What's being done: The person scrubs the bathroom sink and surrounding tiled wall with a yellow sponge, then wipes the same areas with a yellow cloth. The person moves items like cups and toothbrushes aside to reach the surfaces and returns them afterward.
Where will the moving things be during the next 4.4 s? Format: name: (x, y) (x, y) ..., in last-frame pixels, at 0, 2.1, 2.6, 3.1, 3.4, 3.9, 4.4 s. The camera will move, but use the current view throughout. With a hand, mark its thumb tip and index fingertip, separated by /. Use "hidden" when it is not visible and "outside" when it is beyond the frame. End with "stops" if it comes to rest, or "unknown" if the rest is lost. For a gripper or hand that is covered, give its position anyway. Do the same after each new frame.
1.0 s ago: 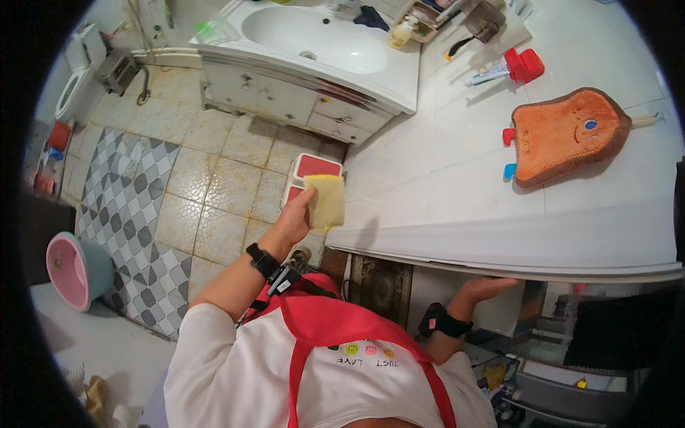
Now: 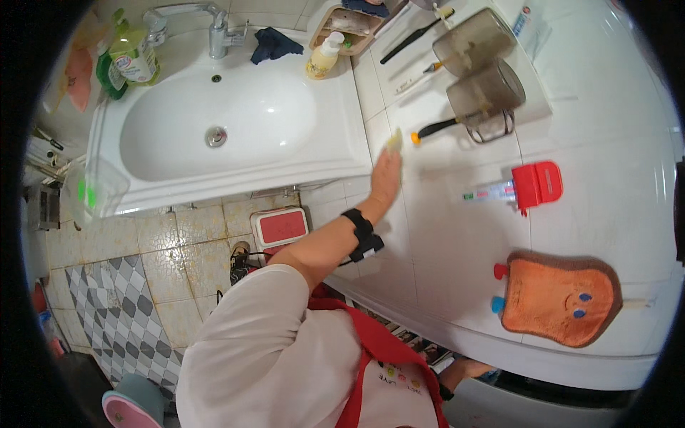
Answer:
yellow sponge: (394, 142) (391, 67) (408, 37) (443, 62) (453, 184) (417, 39) hidden
left hand: (396, 154)/(392, 149) (408, 88)/(402, 70) (424, 53)/(421, 36) (456, 94)/(457, 71) (447, 195)/(463, 185) (419, 48)/(415, 32) (374, 64)/(364, 53)

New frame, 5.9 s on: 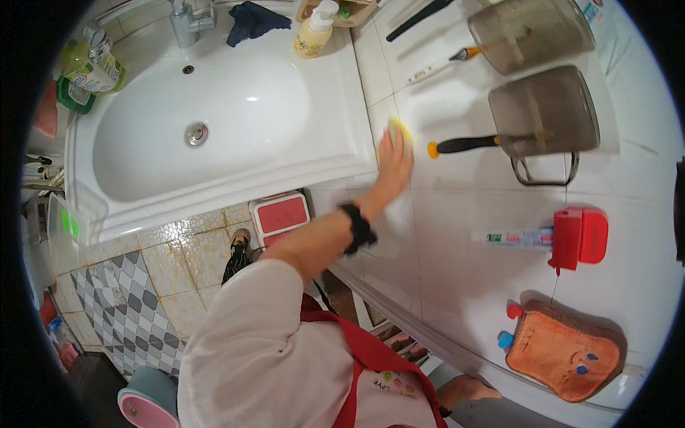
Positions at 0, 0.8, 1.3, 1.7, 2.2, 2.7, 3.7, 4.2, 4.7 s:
yellow sponge: (398, 136) (367, 183) (352, 183) (388, 192) (405, 176) (411, 234) (424, 251) (410, 184) (418, 183)
left hand: (410, 160)/(400, 135) (377, 191)/(371, 179) (363, 189)/(354, 179) (397, 207)/(387, 181) (414, 198)/(407, 169) (418, 245)/(419, 216) (421, 271)/(435, 247) (423, 204)/(410, 164) (420, 198)/(422, 171)
right hand: (503, 392)/(504, 375) (503, 390)/(508, 370) (501, 392)/(503, 374) (499, 393)/(503, 373) (496, 377)/(498, 375) (496, 391)/(498, 370) (496, 377)/(501, 361) (491, 386)/(504, 372) (505, 383)/(517, 392)

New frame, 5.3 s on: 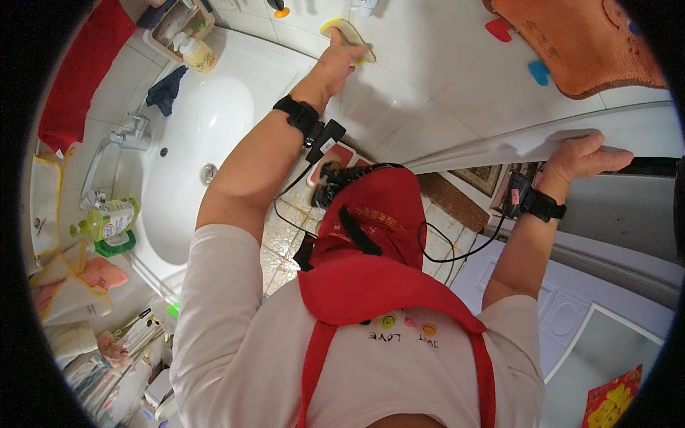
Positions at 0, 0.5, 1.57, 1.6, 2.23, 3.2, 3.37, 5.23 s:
yellow sponge: (348, 40) (345, 40) (347, 42) (348, 42) (348, 42) (321, 96) (332, 107) (328, 128)
left hand: (367, 47)/(348, 29) (366, 49)/(336, 29) (364, 53)/(335, 32) (364, 53)/(335, 32) (371, 55)/(341, 40) (327, 91)/(319, 85) (342, 106)/(327, 101) (327, 127)/(336, 127)
right hand: (598, 130)/(629, 150) (592, 125)/(624, 147) (592, 128)/(625, 151) (592, 129)/(625, 151) (602, 142)/(630, 165) (524, 165)/(545, 163) (537, 159)/(555, 155) unknown

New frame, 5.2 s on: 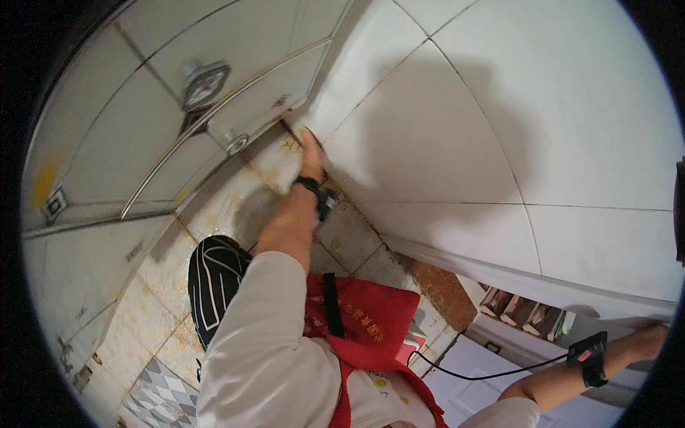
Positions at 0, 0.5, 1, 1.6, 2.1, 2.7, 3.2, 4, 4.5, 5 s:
yellow sponge: (305, 135) (328, 136) (382, 173) outside (432, 62) hidden hidden hidden hidden hidden
left hand: (304, 132)/(318, 138) (339, 141)/(332, 138) (389, 181)/(375, 167) (491, 52)/outside (441, 104)/(442, 49) unknown

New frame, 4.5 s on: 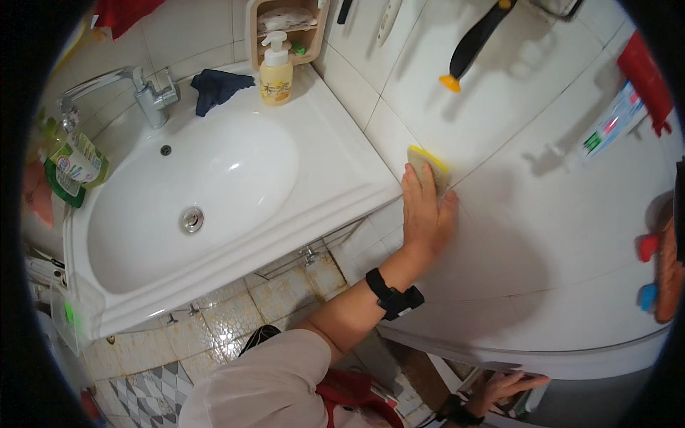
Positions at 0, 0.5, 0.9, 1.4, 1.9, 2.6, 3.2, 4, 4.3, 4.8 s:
yellow sponge: (427, 171) (410, 168) (394, 146) (343, 91) (390, 134) (389, 133) (390, 133) (350, 82) (332, 79) (354, 80)
left hand: (451, 194)/(422, 167) (432, 178)/(409, 169) (407, 143)/(398, 148) (360, 98)/(353, 93) (411, 144)/(389, 139) (412, 140)/(390, 138) (411, 141)/(390, 140) (368, 83)/(352, 84) (347, 78)/(334, 80) (355, 59)/(349, 60)
right hand: (524, 373)/(547, 376) (603, 400)/(625, 382) unknown

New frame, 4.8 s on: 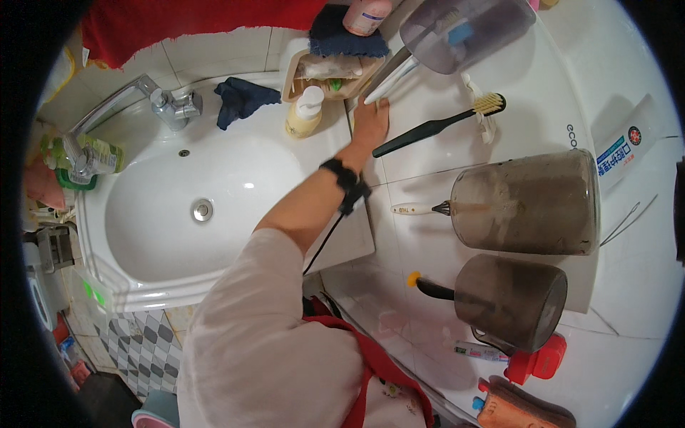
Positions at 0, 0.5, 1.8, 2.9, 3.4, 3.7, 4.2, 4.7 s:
yellow sponge: (376, 128) (399, 160) (408, 148) (352, 241) (237, 247) (204, 227) (205, 244) (336, 197)
left hand: (386, 109)/(381, 100) (412, 183)/(406, 150) (409, 175)/(414, 147) (344, 253)/(360, 245) (228, 251)/(236, 241) (193, 232)/(198, 216) (203, 247)/(208, 227) (335, 201)/(337, 196)

